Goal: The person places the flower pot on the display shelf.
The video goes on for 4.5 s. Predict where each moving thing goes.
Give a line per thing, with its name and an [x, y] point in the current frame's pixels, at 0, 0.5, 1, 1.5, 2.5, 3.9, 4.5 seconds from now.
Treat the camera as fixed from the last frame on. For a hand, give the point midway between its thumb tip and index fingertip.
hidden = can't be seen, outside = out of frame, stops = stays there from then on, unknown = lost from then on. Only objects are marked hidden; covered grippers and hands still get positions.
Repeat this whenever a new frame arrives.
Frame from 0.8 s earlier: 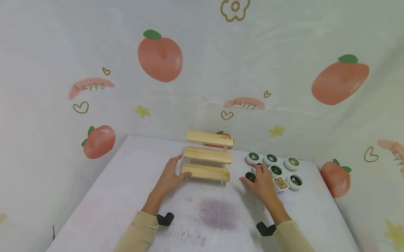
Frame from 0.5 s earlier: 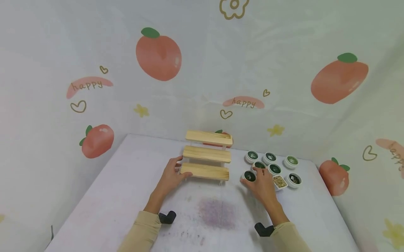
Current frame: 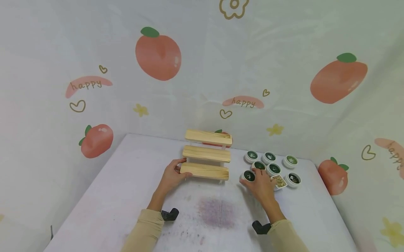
round white pot with dark green filling: [249, 177] [248, 177] [247, 169] [232, 167] [197, 168] [188, 165] [188, 165]
right hand: [246, 176] [248, 176] [245, 168] [230, 167] [194, 170] [189, 166] [216, 167]

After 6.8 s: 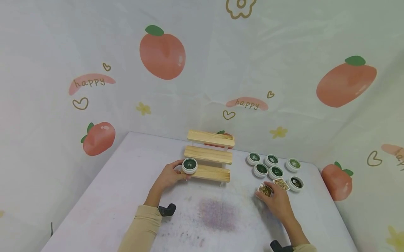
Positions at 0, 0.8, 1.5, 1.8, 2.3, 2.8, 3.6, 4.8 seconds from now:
square white pot with pebbles: [265, 190] [249, 174] [227, 167] [217, 167] [208, 166] stops
right hand: [260, 189] [242, 173] [223, 167] [213, 167] [204, 167] [202, 167] [207, 166] [253, 169]

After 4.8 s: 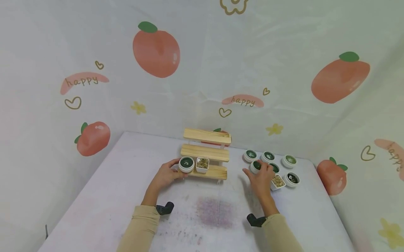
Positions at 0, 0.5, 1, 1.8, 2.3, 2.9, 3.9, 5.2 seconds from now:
round white pot with dark green filling: [256, 167] [256, 166] [253, 166] [250, 165] [235, 164] [222, 166] [218, 168] [217, 169]
right hand: [250, 166] [251, 165] [252, 165] [248, 164] [232, 164] [219, 166] [215, 168] [239, 158]

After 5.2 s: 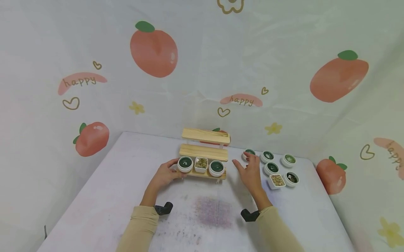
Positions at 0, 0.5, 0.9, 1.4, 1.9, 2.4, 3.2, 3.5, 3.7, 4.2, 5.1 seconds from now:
round white pot with dark green filling: [249, 155] [249, 155] [249, 155] [249, 154] [248, 152] [243, 148] [219, 145] [209, 145] [203, 147] [192, 147] [188, 146]
right hand: [238, 158] [245, 152] [246, 152] [249, 154] [248, 152] [242, 147] [218, 145] [207, 145] [201, 146] [189, 147] [186, 146]

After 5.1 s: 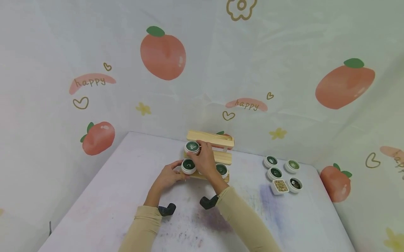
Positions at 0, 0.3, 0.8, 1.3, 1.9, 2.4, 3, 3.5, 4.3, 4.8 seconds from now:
square white pot with pebbles: [280, 187] [280, 187] [280, 187] [280, 187] [280, 187] [280, 187] [280, 187] [280, 185] [276, 179] [257, 171]
right hand: [190, 148] [191, 148] [203, 152] [228, 153] [261, 161] [276, 174] [278, 183] [279, 185] [273, 179] [255, 171]

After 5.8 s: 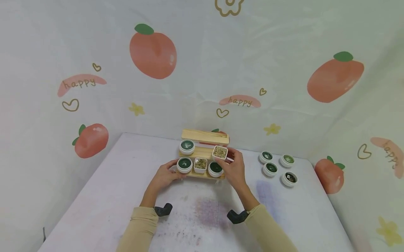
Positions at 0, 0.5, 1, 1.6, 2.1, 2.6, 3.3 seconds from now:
square white pot with pebbles: [220, 153] [210, 149] [205, 148] stops
right hand: [219, 154] [209, 150] [204, 148] [205, 149] [224, 151] [250, 160] [269, 166]

